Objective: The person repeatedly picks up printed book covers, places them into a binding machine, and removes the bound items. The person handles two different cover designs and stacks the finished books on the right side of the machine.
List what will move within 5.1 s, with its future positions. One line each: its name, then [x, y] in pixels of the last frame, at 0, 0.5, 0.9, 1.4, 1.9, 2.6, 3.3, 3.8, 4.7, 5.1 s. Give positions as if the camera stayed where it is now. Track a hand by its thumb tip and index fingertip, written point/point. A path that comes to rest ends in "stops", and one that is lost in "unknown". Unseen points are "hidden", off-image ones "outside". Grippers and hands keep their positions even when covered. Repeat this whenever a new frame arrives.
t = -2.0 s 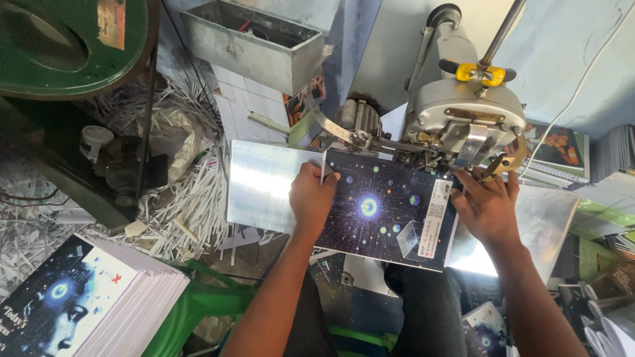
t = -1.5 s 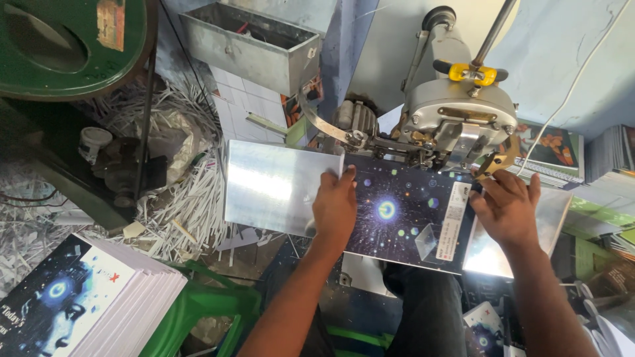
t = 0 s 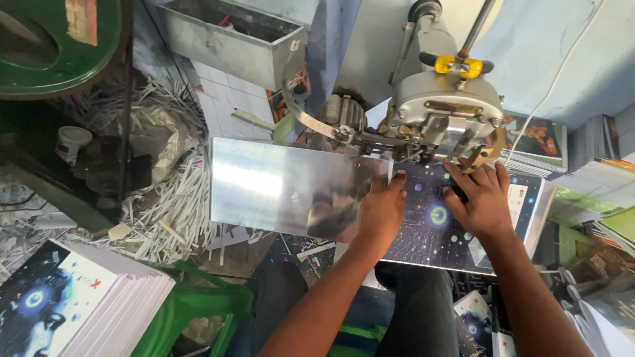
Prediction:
booklet with blue face and black starry cover: [454, 218] [464, 220] [466, 220] [504, 221] [574, 224] outside [537, 231] [582, 232] outside outside
left hand: [402, 192]/[404, 174] [409, 195]/[411, 175] [410, 200]/[412, 174] [462, 223]/[452, 197] [587, 210]/[548, 199] [574, 182]/[576, 194] [487, 195]/[490, 199] [509, 200]/[504, 200] [494, 209]/[491, 198] [487, 210]/[489, 200]
right hand: [448, 194]/[449, 165] [455, 194]/[456, 167] [471, 203]/[476, 165] [524, 202]/[527, 164] [617, 223]/[620, 211] [597, 263]/outside [566, 289]/[552, 278] [591, 296]/[583, 286] outside outside

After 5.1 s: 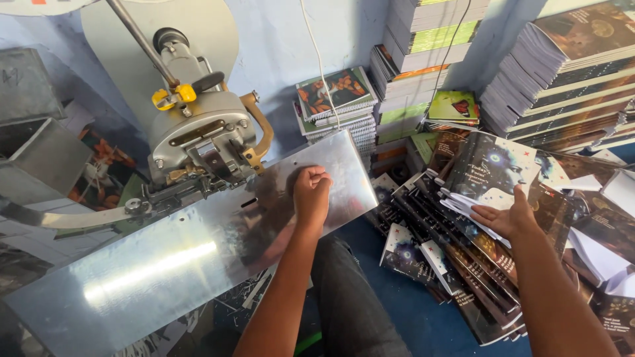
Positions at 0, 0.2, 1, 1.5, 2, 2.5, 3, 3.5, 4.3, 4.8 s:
left hand: [326, 180]/[324, 170] [326, 180]/[323, 170] [304, 197]/[305, 189] [240, 227]/[241, 217] [125, 293]/[122, 282] outside outside outside outside outside
right hand: [521, 184]/[504, 206] [530, 177]/[512, 196] [438, 118]/[401, 124] [289, 224]/[278, 207] [200, 267]/[178, 244] [125, 282]/[92, 255] [123, 286]/[86, 255] stops

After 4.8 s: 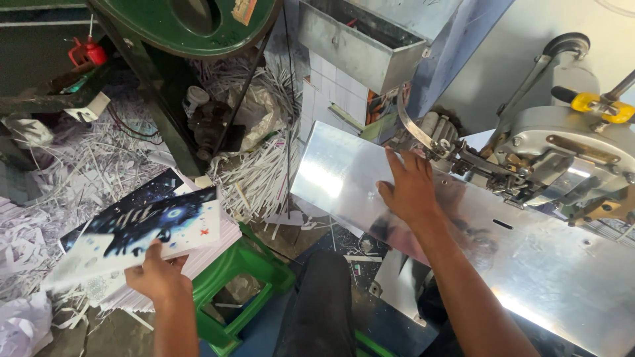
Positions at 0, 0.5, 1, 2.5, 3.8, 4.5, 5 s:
booklet with blue face and black starry cover: [139, 238] [208, 167] [253, 163] [327, 168] [287, 139] [344, 161] [356, 175]
left hand: [156, 243]/[142, 245] [194, 186]/[188, 180] [229, 158]/[229, 142] [265, 154]/[265, 149] [223, 153]/[229, 143] [298, 112]/[301, 110] [317, 135]/[311, 136]
right hand: [380, 185]/[388, 149] [382, 184]/[391, 148] [376, 184]/[394, 148] [381, 200]/[377, 194] [346, 210]/[338, 200] [404, 166]/[398, 165] [414, 175]/[412, 181]

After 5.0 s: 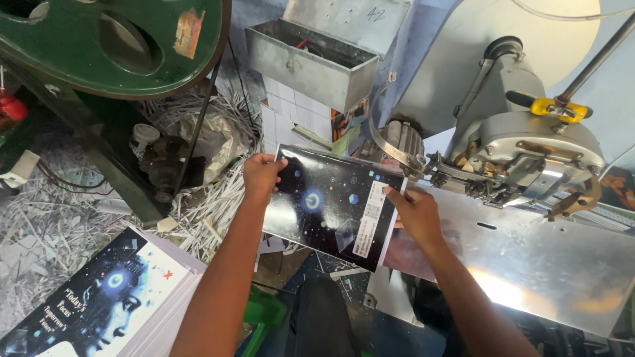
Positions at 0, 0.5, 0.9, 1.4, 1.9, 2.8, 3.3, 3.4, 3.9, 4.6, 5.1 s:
booklet with blue face and black starry cover: [332, 206] [343, 209] [368, 217] [407, 230] [430, 231] [436, 234] [436, 235] [438, 234] [465, 243] [483, 249] [516, 257]
left hand: [284, 162]/[279, 163] [297, 163]/[284, 167] [321, 171]/[308, 176] [358, 182]/[344, 188] [380, 187]/[365, 193] [385, 190]/[370, 194] [387, 189]/[371, 191] [387, 189]/[371, 182] [412, 203]/[414, 186] [429, 208]/[431, 191] [457, 219]/[459, 198]
right hand: [388, 191]/[387, 196] [400, 196]/[405, 209] [429, 203]/[434, 218] [473, 214]/[477, 225] [497, 224]/[521, 233] [504, 229]/[521, 201] [503, 230]/[518, 202] [502, 229]/[519, 202] [535, 239]/[556, 214] [556, 244]/[573, 216] [507, 235]/[523, 207]

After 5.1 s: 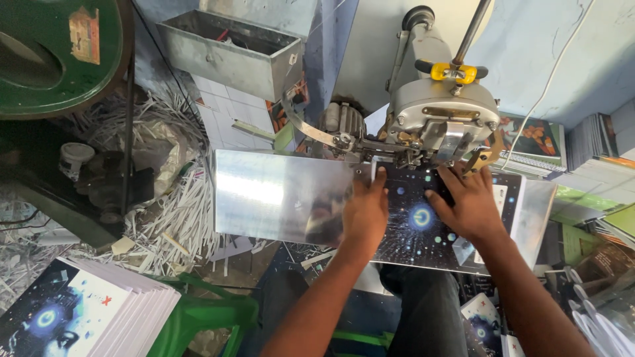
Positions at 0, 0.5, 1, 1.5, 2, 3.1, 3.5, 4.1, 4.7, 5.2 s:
booklet with blue face and black starry cover: [442, 216] [459, 219] [468, 219] [469, 217] [504, 219] outside [571, 209] [548, 225] [558, 213] [608, 222]
left hand: [385, 190]/[384, 169] [401, 195]/[400, 172] [408, 195]/[407, 173] [410, 198]/[411, 171] [462, 227]/[444, 212] [620, 186]/[632, 198] [511, 211]/[513, 220] [490, 192]/[495, 197] [507, 227]/[507, 232] [517, 221]/[504, 221]
right hand: [432, 197]/[443, 167] [437, 195]/[452, 165] [444, 196]/[459, 164] [469, 210]/[475, 177] [505, 205]/[506, 160] outside [569, 252]/[572, 236] [576, 286]/[560, 271] [567, 278]/[557, 267] [614, 289]/[610, 276]

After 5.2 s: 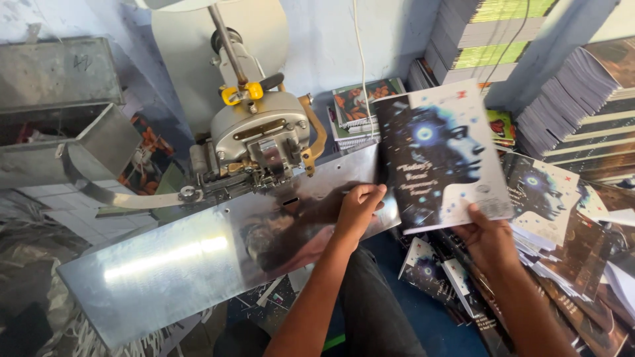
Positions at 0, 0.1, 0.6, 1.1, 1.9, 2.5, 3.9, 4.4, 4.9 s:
booklet with blue face and black starry cover: [442, 159] [470, 150] [563, 175] [552, 191] [543, 198] [543, 198] hidden hidden hidden
left hand: [381, 188]/[379, 189] [384, 190]/[377, 187] [376, 194]/[374, 190] [375, 195]/[373, 192] [366, 204]/[361, 193] [278, 224]/[269, 211] [122, 308]/[106, 296] outside outside
right hand: [474, 207]/[470, 196] [495, 203]/[492, 194] [572, 219]/[577, 209] [552, 218]/[543, 237] [504, 180]/[524, 187] [371, 199]/[374, 170] [158, 273]/[122, 243] [152, 281]/[115, 251] [149, 284]/[111, 255]

